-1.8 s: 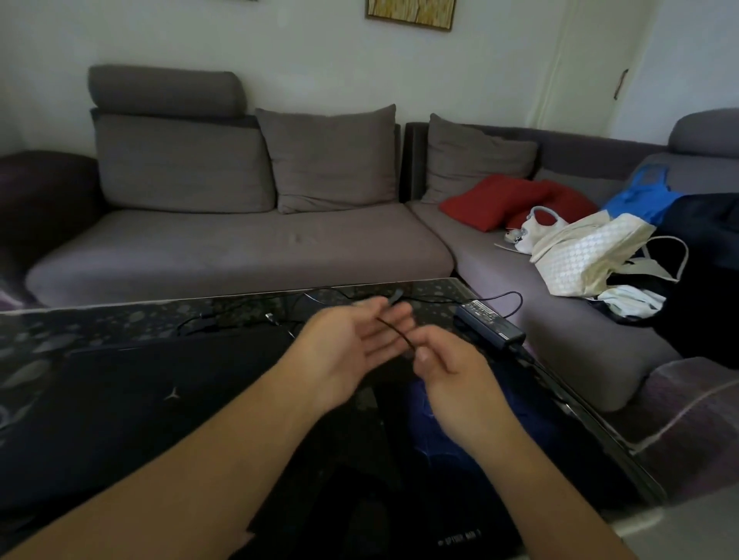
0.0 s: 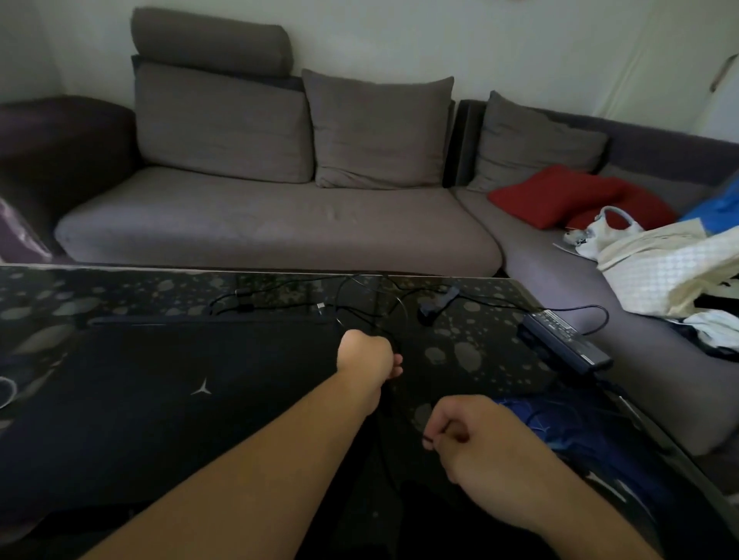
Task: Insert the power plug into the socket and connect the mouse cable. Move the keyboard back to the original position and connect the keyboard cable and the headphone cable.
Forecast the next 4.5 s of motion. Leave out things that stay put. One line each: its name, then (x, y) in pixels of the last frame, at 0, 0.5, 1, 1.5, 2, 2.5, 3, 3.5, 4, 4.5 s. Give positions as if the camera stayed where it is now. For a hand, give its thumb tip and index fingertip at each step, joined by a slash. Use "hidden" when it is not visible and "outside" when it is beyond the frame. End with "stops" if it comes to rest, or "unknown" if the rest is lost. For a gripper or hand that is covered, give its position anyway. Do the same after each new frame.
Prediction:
black mouse USB cable: (410, 421) (429, 421) (394, 387) (428, 356) (391, 419) (395, 441) (390, 445) (388, 451) (362, 422) (362, 422)
left hand: (372, 352)/(375, 348) (418, 329)/(426, 322) (351, 272)/(371, 264) (378, 409)/(412, 426) (335, 355)/(330, 331) (334, 345)/(336, 318) (333, 346)/(335, 318) (334, 347)/(335, 319) (314, 372)/(326, 346) outside/(22, 457)
right hand: (441, 432)/(421, 443) (499, 426)/(506, 441) (564, 426)/(579, 432) (437, 334)/(405, 335) (363, 358)/(356, 349) (370, 357)/(362, 348) (361, 362)/(349, 352) (361, 365)/(351, 365) (352, 386)/(342, 362) (97, 512)/(119, 433)

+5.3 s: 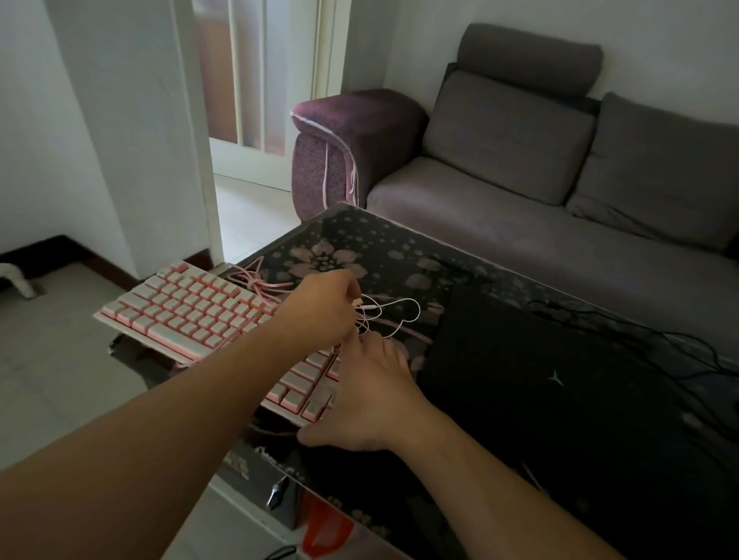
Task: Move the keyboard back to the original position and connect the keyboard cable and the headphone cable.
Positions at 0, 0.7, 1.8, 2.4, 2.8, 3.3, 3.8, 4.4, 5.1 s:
white and pink keyboard: (231, 335) (372, 382) (583, 502) outside outside outside (589, 552) (566, 550) (518, 542)
pink keyboard cable: (254, 283) (341, 318) (453, 365) (424, 402) (413, 426) (413, 441) (449, 402) (375, 420) (411, 406)
white wired earphones: (372, 312) (383, 309) (516, 374) (559, 374) (609, 416) outside stops
left hand: (343, 307)/(360, 291) (366, 283)/(357, 305) (557, 391)/(530, 417) (502, 381)/(524, 392) (486, 368)/(509, 384) (532, 440)/(536, 419) outside/(517, 548) (492, 393)/(471, 428) (561, 372)/(563, 410)
right hand: (300, 440)/(337, 330) (498, 532)/(511, 313) outside (601, 556)/(565, 468) outside/(478, 536) (557, 521)/(551, 417) outside/(589, 450) outside/(592, 464) (509, 396)/(530, 351)

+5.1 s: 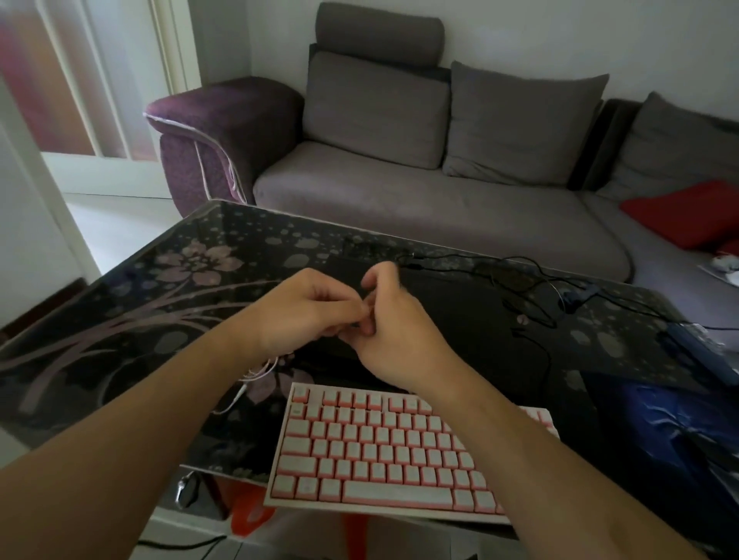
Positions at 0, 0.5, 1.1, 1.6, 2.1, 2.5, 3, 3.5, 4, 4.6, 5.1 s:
pink keyboard cable: (263, 365) (295, 352) (277, 244) (264, 276) (230, 306) (229, 312) (219, 320) (211, 363) (280, 372) (293, 367) (297, 363)
white wired earphones: (245, 387) (258, 369) (267, 348) (267, 348) (267, 348) (260, 352) (231, 377) (177, 333) stops
left hand: (362, 302)/(367, 330) (291, 324)/(271, 348) (266, 226)/(320, 277) (261, 269)/(282, 256) (257, 258)/(260, 282) (251, 264)/(255, 285) (239, 255)/(250, 281) (252, 300)/(269, 294) (291, 284)/(294, 284) (302, 282)/(302, 285) (305, 280)/(307, 279)
right hand: (339, 333)/(351, 293) (309, 277)/(282, 276) (316, 237)/(284, 241) (311, 291)/(313, 254) (299, 307)/(298, 301) (274, 335)/(266, 337) (217, 348)/(220, 348) (306, 304)/(288, 303) (344, 303)/(324, 300) (331, 284)/(326, 261) (330, 285)/(324, 262)

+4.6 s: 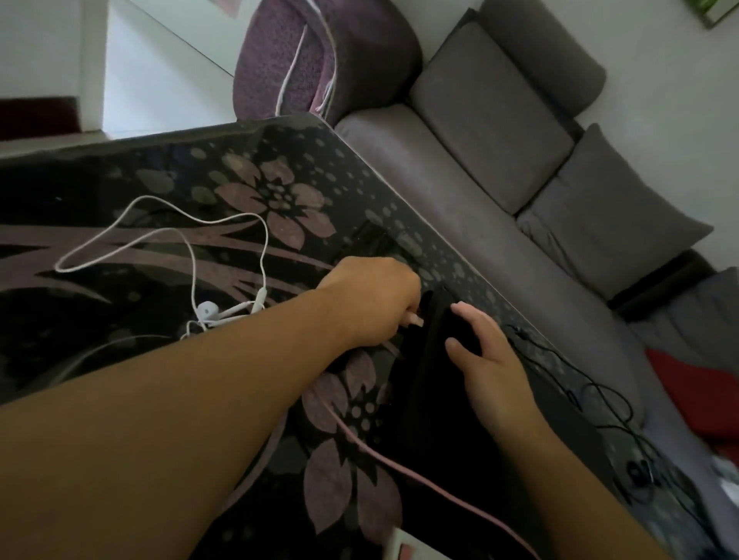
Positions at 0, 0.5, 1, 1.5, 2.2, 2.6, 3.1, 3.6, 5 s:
pink keyboard cable: (341, 421) (343, 412) (340, 413) (340, 412) (340, 414) (324, 371) (333, 408) (340, 407) (332, 406)
left hand: (415, 314)/(406, 313) (415, 309)/(412, 306) (407, 300)/(414, 295) (418, 309)/(422, 304) (414, 304)/(415, 302) (404, 284)/(401, 279) (421, 309)/(421, 308) (412, 300)/(413, 304) (403, 292)/(419, 279)

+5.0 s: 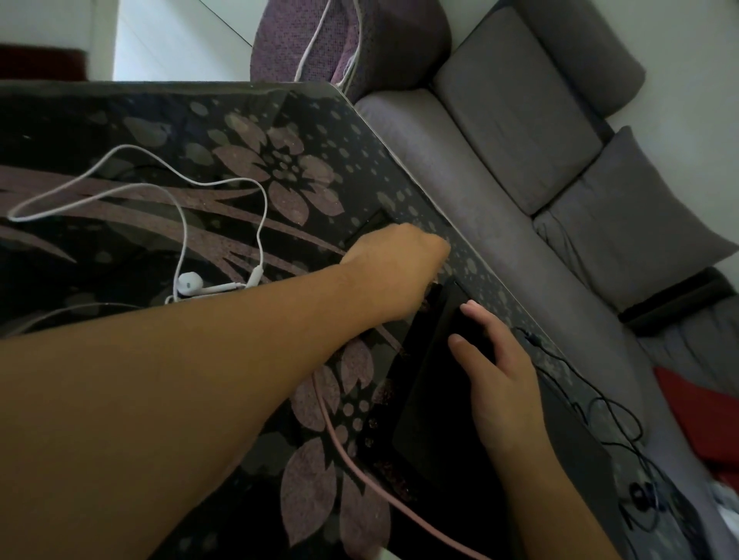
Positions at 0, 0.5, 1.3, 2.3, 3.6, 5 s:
pink keyboard cable: (323, 398) (327, 313) (314, 409) (356, 321) hidden hidden
white wired earphones: (199, 268) (199, 268) (199, 268) (199, 268) (195, 287) (397, 261)
left hand: (411, 282)/(430, 270) (414, 253)/(416, 259) (432, 292)/(445, 283) (410, 293)/(427, 273) (276, 193)/(290, 201) (205, 176)/(256, 183)
right hand: (459, 338)/(462, 298) (459, 337)/(462, 300) (459, 338)/(463, 298) (459, 340)/(465, 301) (356, 308)/(327, 276) (531, 265)/(536, 243)

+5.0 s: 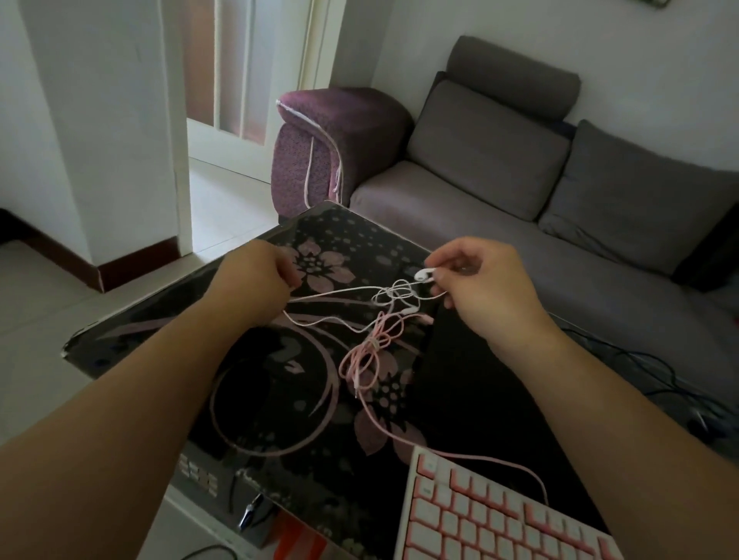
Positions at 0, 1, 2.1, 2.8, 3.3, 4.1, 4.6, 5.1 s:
white wired earphones: (387, 296) (393, 299) (435, 343) (377, 368) (489, 271) (483, 273) (462, 375) (475, 374)
left hand: (279, 286)/(300, 282) (360, 259)/(360, 277) (391, 344)/(405, 328) (393, 355)/(394, 350) (412, 245)/(419, 295) (360, 181)/(377, 170) (355, 207)/(385, 219) (476, 273)/(504, 277)
right hand: (435, 274)/(423, 265) (441, 274)/(428, 268) (476, 277)/(448, 252) (390, 385)/(386, 379) (501, 259)/(482, 276) (545, 299)/(524, 316) (563, 442)/(559, 450) (477, 307)/(454, 316)

